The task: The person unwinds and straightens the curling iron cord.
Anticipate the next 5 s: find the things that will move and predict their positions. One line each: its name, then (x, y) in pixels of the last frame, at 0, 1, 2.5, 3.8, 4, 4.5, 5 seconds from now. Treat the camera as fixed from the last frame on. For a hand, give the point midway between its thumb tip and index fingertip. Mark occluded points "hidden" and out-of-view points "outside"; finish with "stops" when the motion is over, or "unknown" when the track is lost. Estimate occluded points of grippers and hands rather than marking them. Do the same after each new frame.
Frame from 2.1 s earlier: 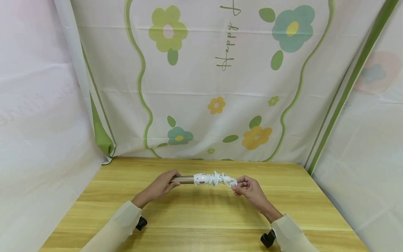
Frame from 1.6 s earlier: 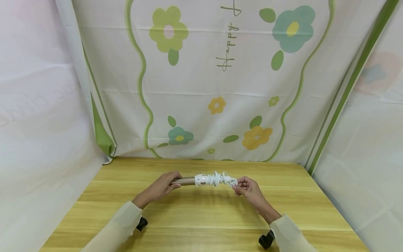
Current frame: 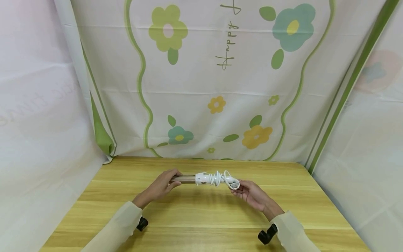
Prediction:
white and gold curling iron with cord: (201, 178) (201, 181) (203, 180) (202, 183) (202, 184) (197, 177) (194, 170)
left hand: (181, 183) (182, 185) (184, 184) (184, 185) (182, 184) (178, 181) (175, 175)
right hand: (235, 183) (234, 184) (237, 184) (242, 178) (244, 177) (244, 181) (243, 195)

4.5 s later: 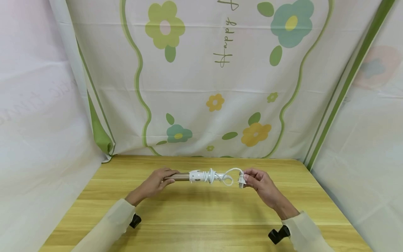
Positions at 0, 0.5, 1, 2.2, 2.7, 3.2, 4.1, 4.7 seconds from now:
white and gold curling iron with cord: (196, 176) (192, 169) (193, 170) (195, 177) (193, 172) (191, 168) (194, 173) (196, 176)
right hand: (243, 178) (242, 192) (239, 198) (249, 179) (252, 190) (253, 197) (258, 197) (263, 197)

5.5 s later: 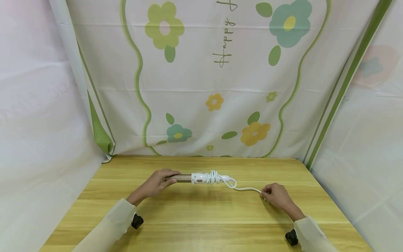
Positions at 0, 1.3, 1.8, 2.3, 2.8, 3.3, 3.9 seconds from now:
right hand: (262, 196) (241, 191) (233, 181) (232, 180) (234, 178) (239, 171) (243, 174)

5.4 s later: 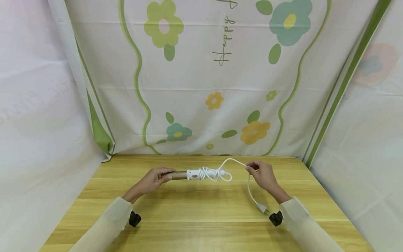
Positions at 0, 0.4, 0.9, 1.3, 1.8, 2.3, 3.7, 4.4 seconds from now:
white and gold curling iron with cord: (193, 174) (192, 176) (191, 173) (189, 169) (186, 166) stops
left hand: (174, 176) (173, 176) (172, 175) (170, 173) stops
right hand: (247, 169) (251, 164) (254, 166) (255, 171) (259, 179) (264, 179) (269, 183) (237, 173)

